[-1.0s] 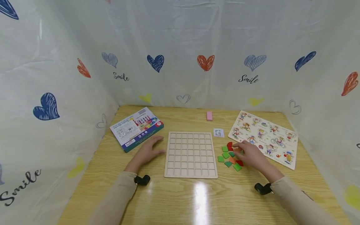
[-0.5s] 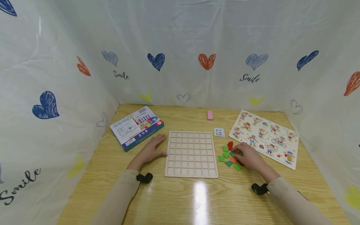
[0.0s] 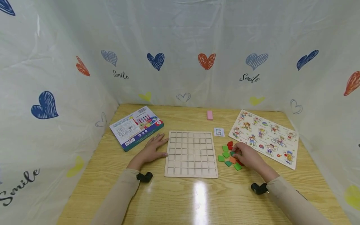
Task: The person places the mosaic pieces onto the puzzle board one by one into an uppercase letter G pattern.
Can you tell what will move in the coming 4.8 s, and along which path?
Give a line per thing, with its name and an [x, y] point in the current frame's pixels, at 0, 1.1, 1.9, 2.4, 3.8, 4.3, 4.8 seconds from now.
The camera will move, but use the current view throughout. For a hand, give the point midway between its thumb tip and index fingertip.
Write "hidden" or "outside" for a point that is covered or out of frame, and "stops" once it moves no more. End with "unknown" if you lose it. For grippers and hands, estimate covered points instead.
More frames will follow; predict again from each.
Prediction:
dark green quarter-circle tile: [232, 153] [231, 152] [206, 141] [183, 138] [179, 140] stops
right hand: [232, 155] [231, 154] [205, 141] [183, 137] [187, 138] [212, 142] [225, 149]

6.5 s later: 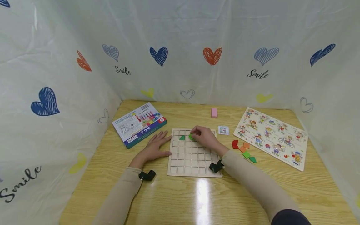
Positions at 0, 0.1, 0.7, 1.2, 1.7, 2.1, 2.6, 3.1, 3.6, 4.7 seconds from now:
orange square tile: [242, 149] [242, 149] [242, 149] [242, 149] [242, 149] [242, 149] [242, 149] [241, 148] [240, 145] [199, 137]
right hand: [189, 136] [188, 135] [186, 138] [186, 138] [202, 139] [227, 142] [241, 149] [240, 149] [238, 145] [197, 138]

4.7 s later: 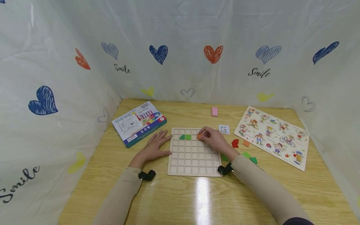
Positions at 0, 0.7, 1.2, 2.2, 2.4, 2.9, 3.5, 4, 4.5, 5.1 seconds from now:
dark green quarter-circle tile: [254, 160] [254, 160] [254, 160] [254, 160] [254, 160] [253, 159] [254, 155] [240, 145] [213, 140] [202, 138]
right hand: [197, 137] [192, 138] [194, 138] [238, 146] [246, 149] [252, 160] [253, 157] [239, 146] [212, 140] [200, 135]

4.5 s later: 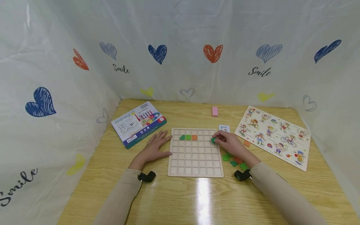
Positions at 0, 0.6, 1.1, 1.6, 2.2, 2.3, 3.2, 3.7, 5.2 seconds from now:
dark green quarter-circle tile: [213, 140] [202, 138] stops
light green square tile: [230, 154] [230, 154] [230, 154] [230, 154] [230, 154] [230, 154] [228, 149] [202, 141] [182, 143]
right hand: [212, 141] [200, 135] [198, 138] [199, 137] [222, 145] [226, 148] [227, 149] [201, 142] [186, 144]

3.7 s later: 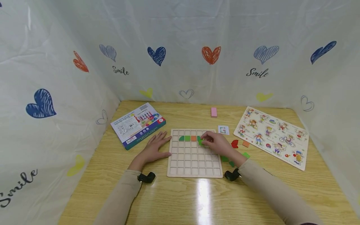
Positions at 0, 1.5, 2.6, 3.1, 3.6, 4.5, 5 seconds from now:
light green square tile: [201, 142] [182, 144] stops
orange square tile: [237, 160] [237, 160] [237, 159] [236, 156] [235, 155] [201, 148] [182, 150]
right hand: [200, 142] [185, 145] [236, 159] [236, 158] [235, 157] [199, 148] [180, 149]

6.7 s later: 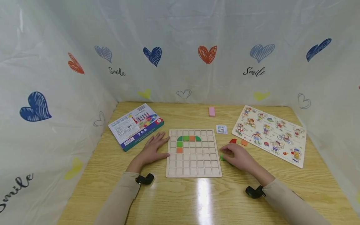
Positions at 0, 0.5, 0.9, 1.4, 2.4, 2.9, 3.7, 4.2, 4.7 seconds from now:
light green square tile: [222, 157] [225, 156] [210, 154] [182, 156] [179, 157] stops
right hand: [221, 155] [224, 158] [208, 154] [180, 156] [179, 158] [203, 156] [230, 146] [228, 148] [226, 145]

